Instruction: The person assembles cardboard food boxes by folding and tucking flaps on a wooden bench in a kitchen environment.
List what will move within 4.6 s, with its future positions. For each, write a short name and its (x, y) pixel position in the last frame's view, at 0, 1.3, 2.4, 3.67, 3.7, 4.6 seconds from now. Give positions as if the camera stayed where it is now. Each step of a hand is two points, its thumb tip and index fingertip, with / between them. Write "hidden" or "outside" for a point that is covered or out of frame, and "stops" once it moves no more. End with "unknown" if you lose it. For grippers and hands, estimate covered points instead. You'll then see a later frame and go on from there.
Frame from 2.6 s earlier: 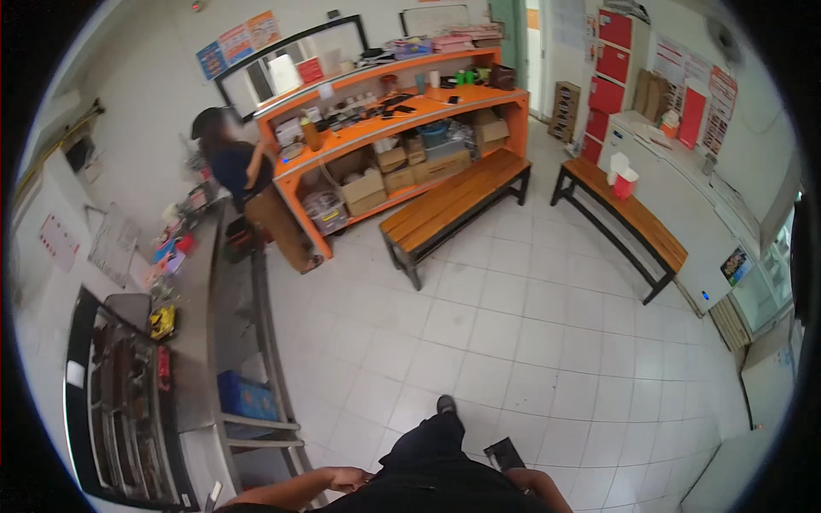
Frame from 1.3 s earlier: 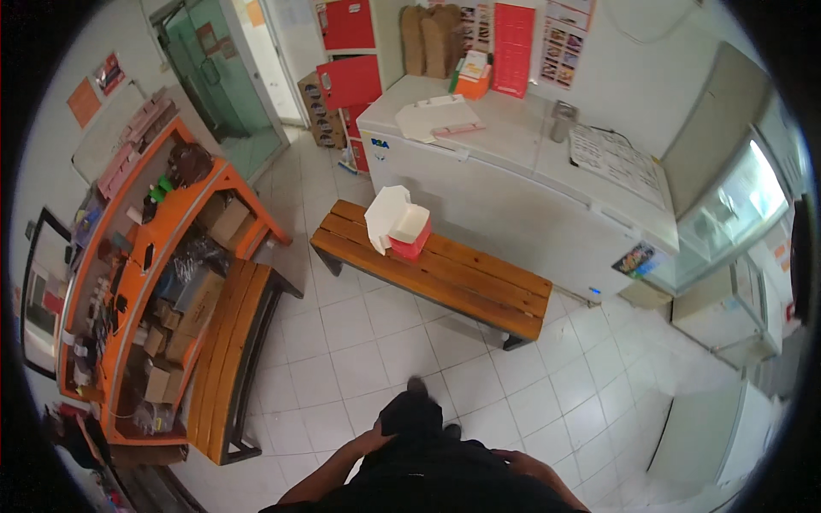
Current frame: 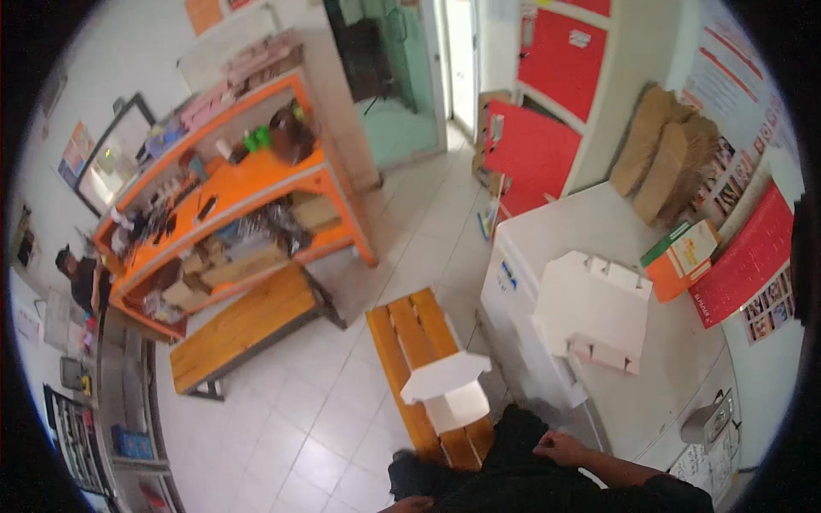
red and white cardboard food box: (593, 310) (593, 310) (399, 418) (428, 434) (430, 433) (438, 440)
left hand: (438, 493)/(434, 484) (459, 470)/(456, 460) (390, 447)/(380, 435) (428, 447)/(424, 432) (430, 451)/(426, 436) (451, 464)/(449, 462)
right hand: (530, 455)/(541, 450) (613, 340)/(617, 312) (424, 479)/(419, 472) (453, 466)/(457, 464) (453, 465)/(457, 464) (461, 464)/(451, 451)

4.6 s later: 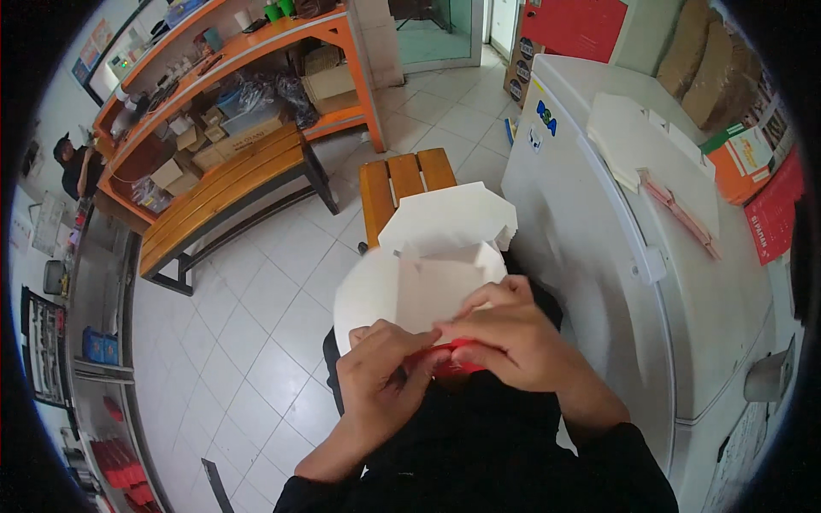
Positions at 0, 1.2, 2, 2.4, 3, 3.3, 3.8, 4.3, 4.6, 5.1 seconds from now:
red and white cardboard food box: (423, 305) (395, 338) (376, 315) (427, 315) (413, 292) (456, 299) (473, 366) (487, 219) (469, 248) (458, 259)
left hand: (439, 353)/(438, 343) (387, 342)/(377, 308) (395, 337)/(377, 301) (412, 363)/(417, 337) (434, 352)/(421, 321) (355, 338)/(359, 279) (480, 442)/(478, 356) (427, 289)/(417, 257) (426, 297)/(418, 265) (422, 299)/(435, 279)
right hand: (460, 354)/(444, 323) (429, 384)/(413, 335) (418, 365)/(413, 309) (453, 347)/(437, 317) (451, 344)/(454, 328) (522, 326)/(517, 304) (488, 320)/(485, 305) (502, 245)/(515, 229) (503, 256)/(511, 238) (509, 249)/(506, 241)

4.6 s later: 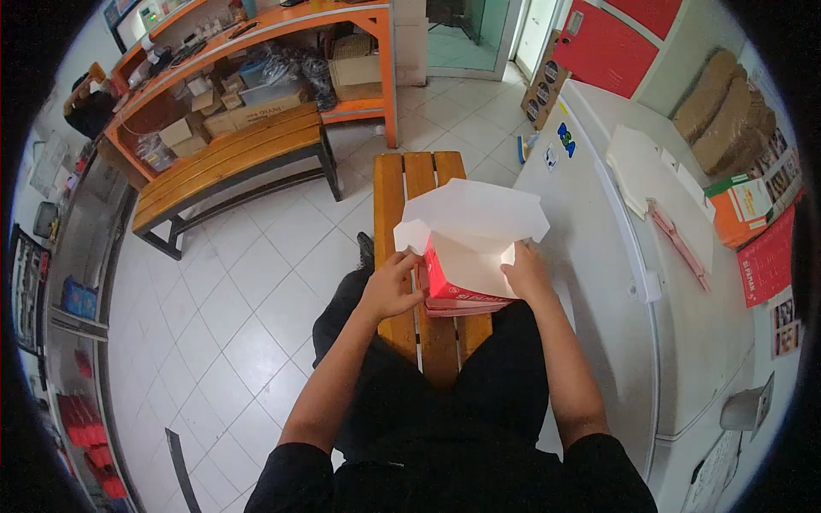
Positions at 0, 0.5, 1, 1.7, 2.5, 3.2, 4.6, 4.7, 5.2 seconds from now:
red and white cardboard food box: (475, 250) (465, 257) (461, 251) (465, 230) stops
red and white cardboard food box: (662, 196) (662, 196) (662, 196) (662, 196) (586, 274) (432, 275) (480, 263) (475, 296) (415, 312)
left hand: (426, 291)/(422, 259) (422, 293)/(439, 274) (429, 288)/(423, 262) (423, 287)/(415, 262) (527, 324)/(544, 266) (435, 298)/(447, 276) (471, 386)/(475, 345) (460, 378)/(465, 298) (420, 320)/(413, 279)
right hand: (504, 262)/(514, 247) (510, 257)/(509, 249) (489, 251)/(501, 252) (668, 249)/(682, 230) (560, 336)/(568, 334) (464, 360)/(482, 347) (604, 268)/(585, 232) (573, 344)/(549, 300) (471, 378)/(456, 326)

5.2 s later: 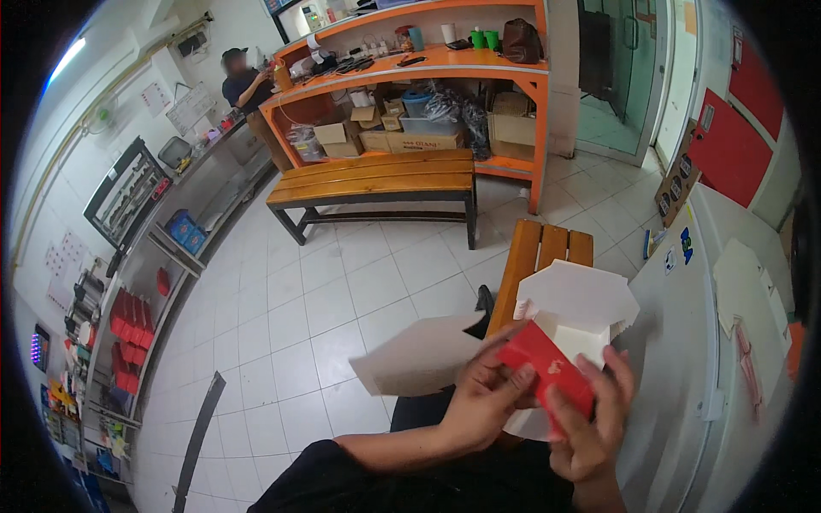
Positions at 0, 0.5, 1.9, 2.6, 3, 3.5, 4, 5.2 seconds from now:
red and white cardboard food box: (520, 369) (533, 334) (553, 332) (571, 372) (564, 356) (626, 307) (575, 322) (591, 302)
left hand: (527, 376)/(532, 341) (513, 373)/(518, 356) (507, 374)/(476, 327) (513, 390)/(525, 356) (532, 414)/(544, 386) (534, 343)/(534, 316) (525, 341)/(531, 318) (529, 348)/(531, 318)
right hand: (549, 432)/(554, 388) (558, 411)/(578, 360) (586, 389)/(586, 383) (603, 417)/(618, 377) (593, 384)/(635, 352) (620, 337)/(632, 333) (610, 341)/(617, 331) (673, 323)/(685, 317)

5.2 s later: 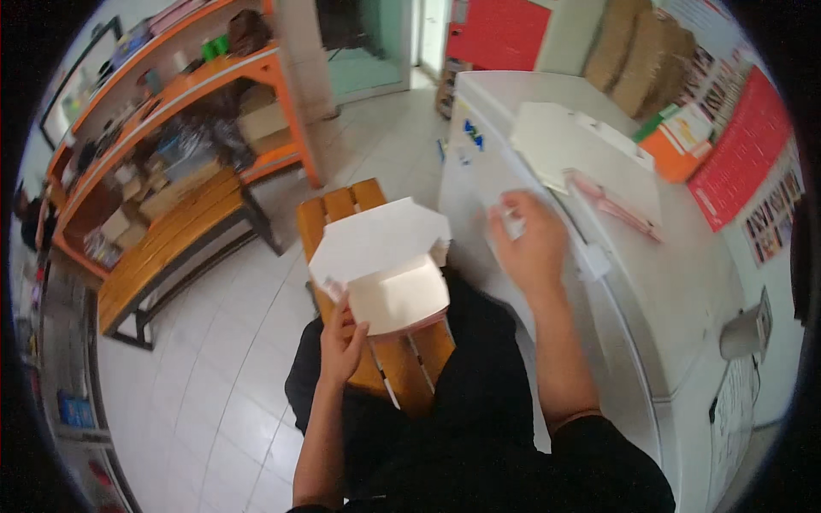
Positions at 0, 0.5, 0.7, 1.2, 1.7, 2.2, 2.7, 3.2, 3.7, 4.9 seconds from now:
red and white cardboard food box: (588, 160) (588, 160) (588, 163) (465, 313) (346, 330) (357, 332) (342, 362) (324, 325) (361, 363) (374, 341)
left hand: (368, 322)/(352, 294) (362, 326)/(343, 302) (365, 324)/(348, 299) (474, 392)/(454, 332) (365, 333)/(372, 311) (398, 364)/(409, 354) (383, 375)/(377, 370) (400, 393)/(401, 374) (324, 371)/(355, 324) (362, 387)/(364, 358)
right hand: (496, 218)/(507, 204) (628, 218)/(624, 189) (629, 209)/(625, 194) (497, 368)/(498, 363) (418, 411)/(429, 376) (399, 372)/(412, 347) (417, 353)/(417, 332) (422, 330)/(416, 289) (467, 451)/(408, 407) (406, 383)/(392, 337)

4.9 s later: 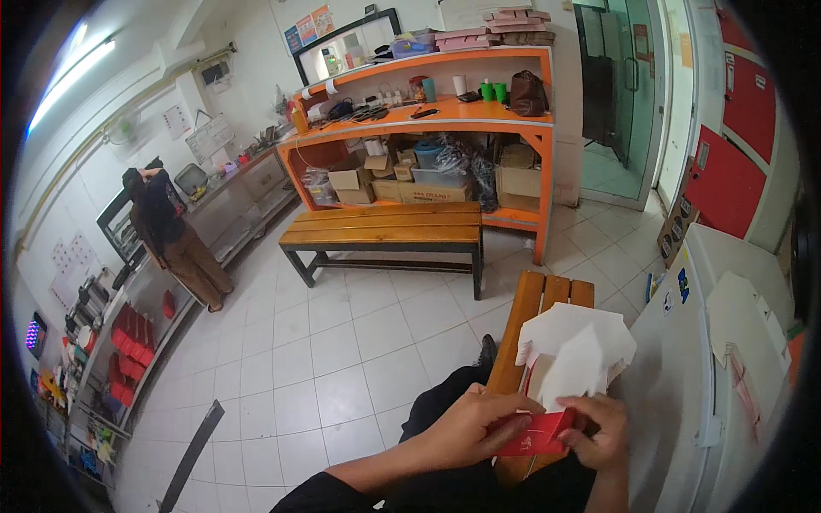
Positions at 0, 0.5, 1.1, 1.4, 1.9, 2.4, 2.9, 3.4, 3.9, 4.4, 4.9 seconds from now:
red and white cardboard food box: (554, 398) (535, 377) (609, 412) (617, 373) (586, 362) (569, 363) (570, 360) (584, 362) (596, 376) stops
red and white cardboard food box: (747, 344) (747, 344) (747, 344) (747, 344) (747, 344) (747, 344) (747, 344) (747, 344) (747, 344) (748, 343) (740, 310)
left hand: (522, 424)/(538, 406) (539, 447)/(554, 414) (555, 452)/(567, 425) (546, 393)/(548, 360) (529, 389)/(534, 360) (525, 393)/(538, 379) (527, 396)/(535, 378) (535, 390)/(536, 361) (557, 408)/(576, 351) (571, 395)/(578, 364) (590, 429)/(603, 385)
right hand: (551, 438)/(563, 403) (544, 435)/(550, 421) (616, 406)/(623, 391) (613, 372)/(629, 368) (608, 382)/(618, 376) (614, 376)/(616, 370) (594, 371)/(608, 373) (620, 374)/(629, 370) (746, 395)/(761, 371) (751, 403)/(760, 369) (759, 354)/(759, 352)

